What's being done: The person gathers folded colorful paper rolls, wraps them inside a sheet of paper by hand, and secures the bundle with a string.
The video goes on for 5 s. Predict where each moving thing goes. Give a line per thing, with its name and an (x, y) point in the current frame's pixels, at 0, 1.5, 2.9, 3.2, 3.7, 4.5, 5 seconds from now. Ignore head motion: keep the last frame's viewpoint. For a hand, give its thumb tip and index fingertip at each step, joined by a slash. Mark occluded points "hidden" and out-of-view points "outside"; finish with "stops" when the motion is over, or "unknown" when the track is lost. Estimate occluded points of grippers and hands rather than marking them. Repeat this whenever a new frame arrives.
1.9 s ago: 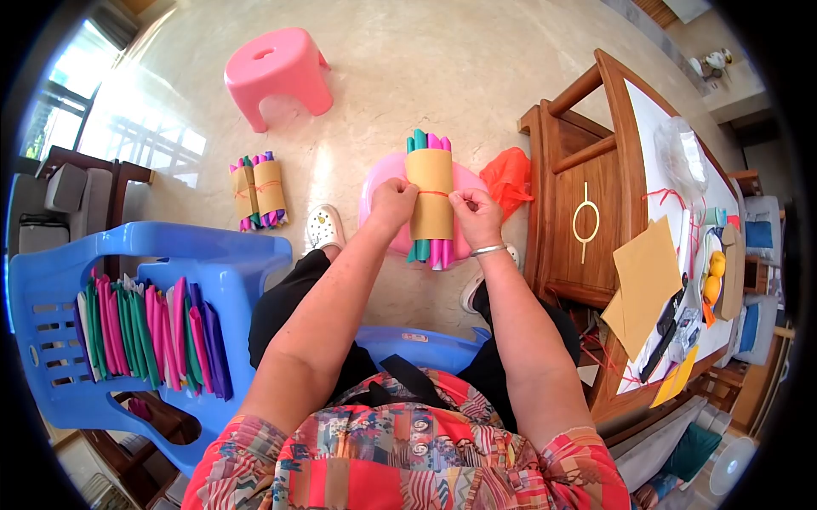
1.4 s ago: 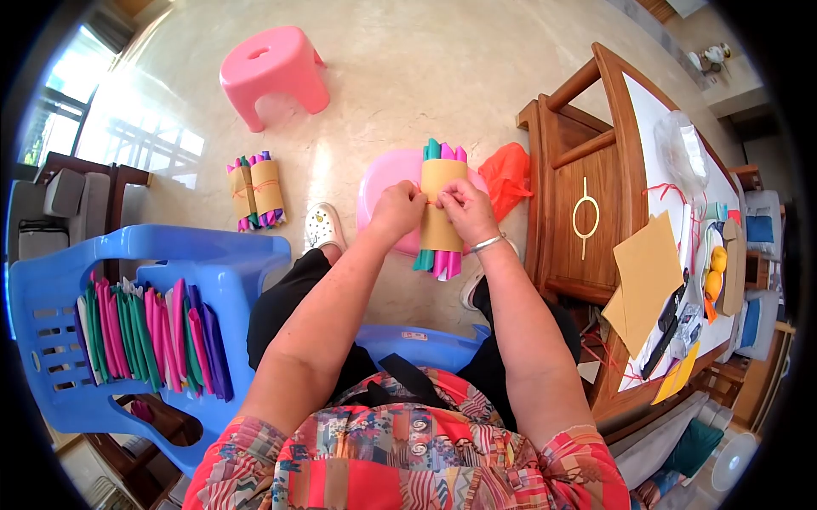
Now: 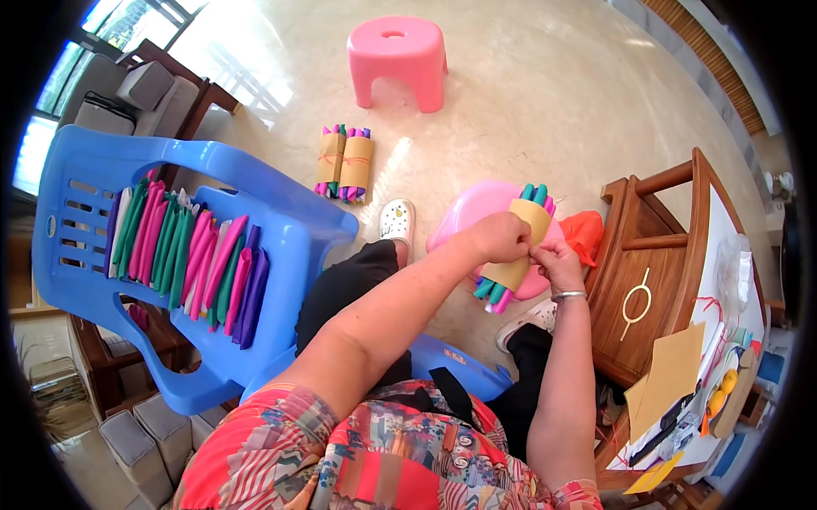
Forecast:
paper-wrapped bundle of colorful rolls: (516, 247) (509, 244) (509, 243) (542, 247) (516, 280) (531, 267) (562, 247)
left hand: (523, 248)/(519, 246) (522, 237)/(521, 235) (513, 214)/(507, 207) (548, 198)/(541, 204) (510, 138)/(531, 134) (521, 156)/(524, 152) (570, 271)/(547, 219)
right hand: (533, 247)/(536, 247) (529, 243)/(532, 238) (533, 236)/(524, 244) (576, 231)/(551, 221) (542, 267)/(518, 248) (563, 243)/(530, 240) (589, 236)/(557, 224)

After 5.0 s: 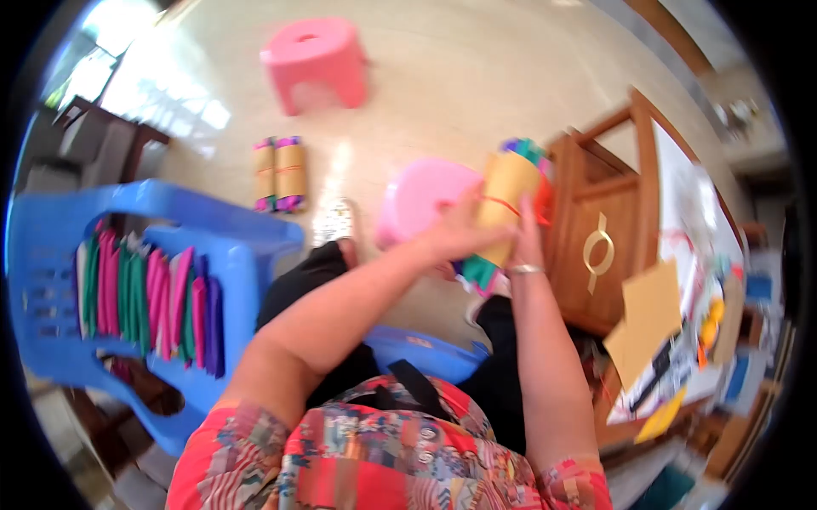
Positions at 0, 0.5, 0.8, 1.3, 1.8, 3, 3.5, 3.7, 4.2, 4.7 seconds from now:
paper-wrapped bundle of colorful rolls: (503, 210) (384, 110) (293, 166) (270, 160) (269, 167) stops
left hand: (511, 231)/(479, 185) (393, 112)/(383, 103) (306, 166)/(281, 162) (278, 166)/(246, 155) (275, 222)/(268, 204) (248, 386)/(249, 368) (257, 383)/(249, 367) (254, 381)/(248, 364) (276, 338)/(271, 327) (264, 325)/(259, 313)
right hand: (526, 193)/(491, 187) (535, 190)/(513, 193) (470, 218)/(470, 209) (456, 243)/(458, 229) (453, 250)/(453, 234) (547, 463)/(542, 462) (539, 456)/(535, 457) (541, 452)/(535, 454) (545, 453)/(539, 456) (564, 449)/(565, 448)

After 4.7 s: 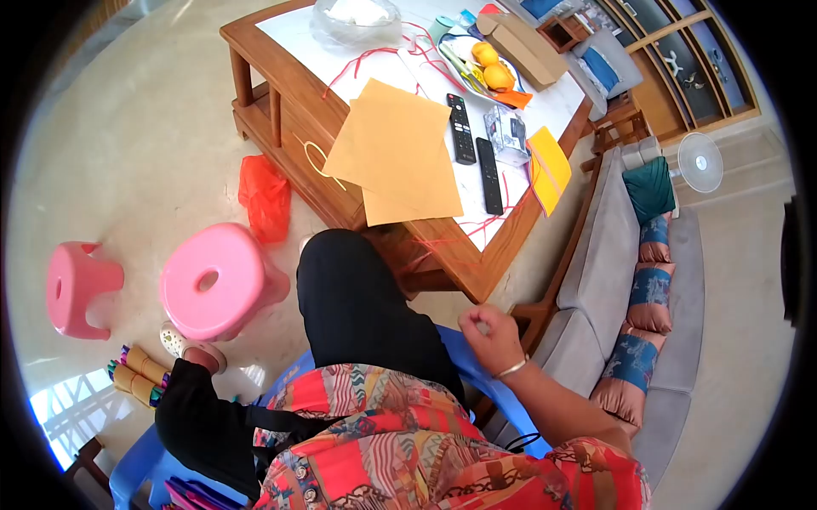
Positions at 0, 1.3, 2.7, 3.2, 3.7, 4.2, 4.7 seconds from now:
red string: (440, 249) (514, 118) (110, 336) (180, 290) (198, 279) (201, 278) (167, 322)
left hand: (228, 474)/(219, 470) (232, 390)/(224, 383) (142, 348)/(97, 293) (149, 335)/(151, 331) (161, 319)/(163, 319) (164, 329)/(158, 310) (193, 323)/(179, 302)
right hand: (463, 321)/(466, 317) (567, 105)/(561, 105) (124, 320)/(129, 307) (233, 227)/(236, 224) (257, 232)/(264, 228) (253, 232)/(260, 229) (326, 187)/(336, 143)

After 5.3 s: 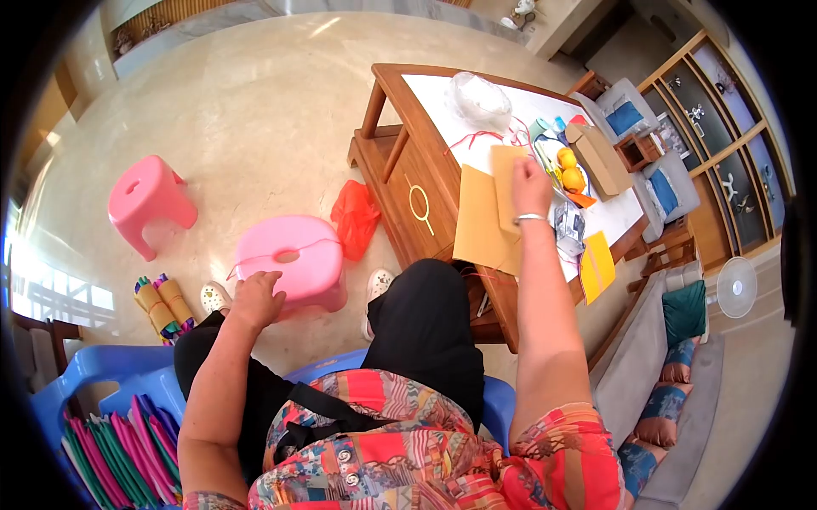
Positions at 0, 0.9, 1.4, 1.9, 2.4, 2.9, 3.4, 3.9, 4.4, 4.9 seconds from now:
tan paper sheet: (509, 185) (324, 275) (308, 280) (312, 284) (308, 280) (310, 282) (316, 287) (320, 288) stops
tan paper sheet: (481, 223) (481, 223) (481, 223) (481, 223) (481, 223) (489, 206) (491, 192) stops
left hand: (281, 294)/(277, 274) (294, 277)/(305, 266) (285, 276)/(292, 264) (291, 278)/(297, 268) (285, 273)/(292, 263) (286, 274)/(294, 265) (291, 281)/(299, 274) stops
right hand: (518, 159)/(518, 169) (310, 348)/(311, 341) (473, 260)/(475, 257) (536, 267)/(541, 268) (493, 252)/(498, 251) (470, 254)/(472, 246) (472, 229)/(477, 226) stops

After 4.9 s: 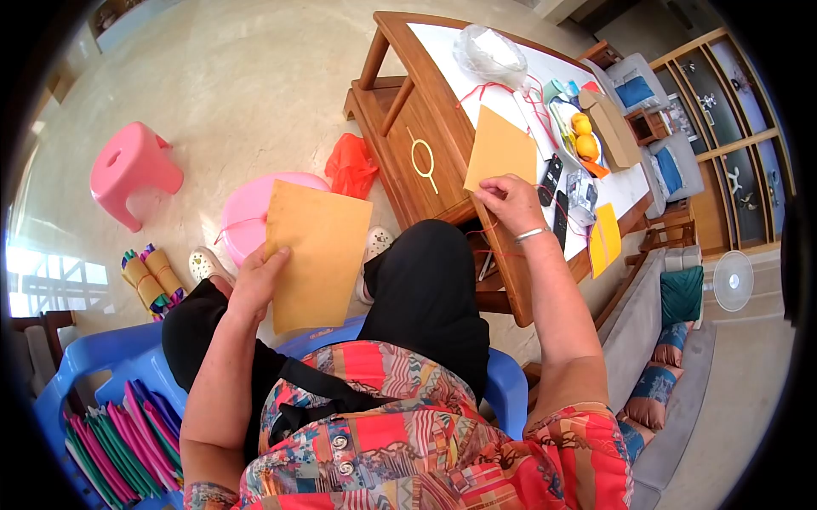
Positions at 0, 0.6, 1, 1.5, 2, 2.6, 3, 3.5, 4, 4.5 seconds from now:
tan paper sheet: (318, 255) (318, 257) (318, 256) (319, 255) (319, 256) (320, 256) (319, 255) (317, 256) (310, 249) (290, 237)
tan paper sheet: (502, 152) (502, 151) (502, 151) (501, 150) (502, 150) (502, 148) (503, 148) (537, 146) (558, 131) (585, 129)
left hand: (287, 249)/(295, 242) (287, 249)/(296, 241) (287, 249)/(297, 242) (288, 249)/(298, 242) (287, 249)/(297, 242) (288, 250)/(298, 243) (288, 250)/(298, 242) (288, 250)/(297, 242) (280, 245)/(289, 238) (263, 236)/(271, 225)
right hand: (479, 196)/(487, 186) (491, 184)/(492, 179) (490, 184)/(491, 184) (488, 186)/(489, 186) (487, 187)/(488, 187) (480, 189)/(484, 185) (489, 180)/(491, 179) (574, 140)/(569, 142) (602, 144)/(593, 137) (625, 129)/(616, 121)

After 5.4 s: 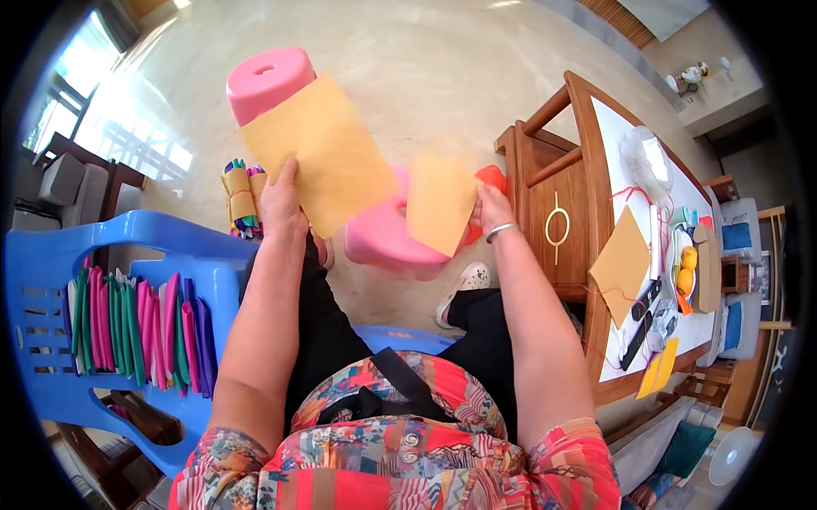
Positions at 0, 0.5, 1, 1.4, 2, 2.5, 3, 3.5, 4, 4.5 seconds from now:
tan paper sheet: (319, 153) (337, 151) (326, 149) (319, 145) (334, 167) (401, 216) (391, 211) (396, 203) (395, 212) (395, 214)
tan paper sheet: (442, 203) (451, 209) (452, 205) (445, 190) (418, 220) (454, 234) (445, 236) (442, 243) (451, 236) (454, 237)
left hand: (291, 159)/(290, 154) (310, 152)/(311, 148) (301, 151)/(301, 147) (292, 150)/(290, 147) (314, 174)/(312, 171) (386, 225)/(371, 218) (379, 226)/(372, 224) (383, 219)/(381, 217) (386, 226)/(378, 222) (393, 238)/(392, 242)
right hand: (481, 183)/(471, 186) (493, 206)/(486, 210) (480, 193)/(470, 191) (472, 173)/(459, 170) (455, 205)/(458, 208) (462, 199)/(458, 209) (465, 201)/(457, 205) (468, 200)/(459, 204) (466, 198)/(459, 204) (450, 209)/(457, 200)

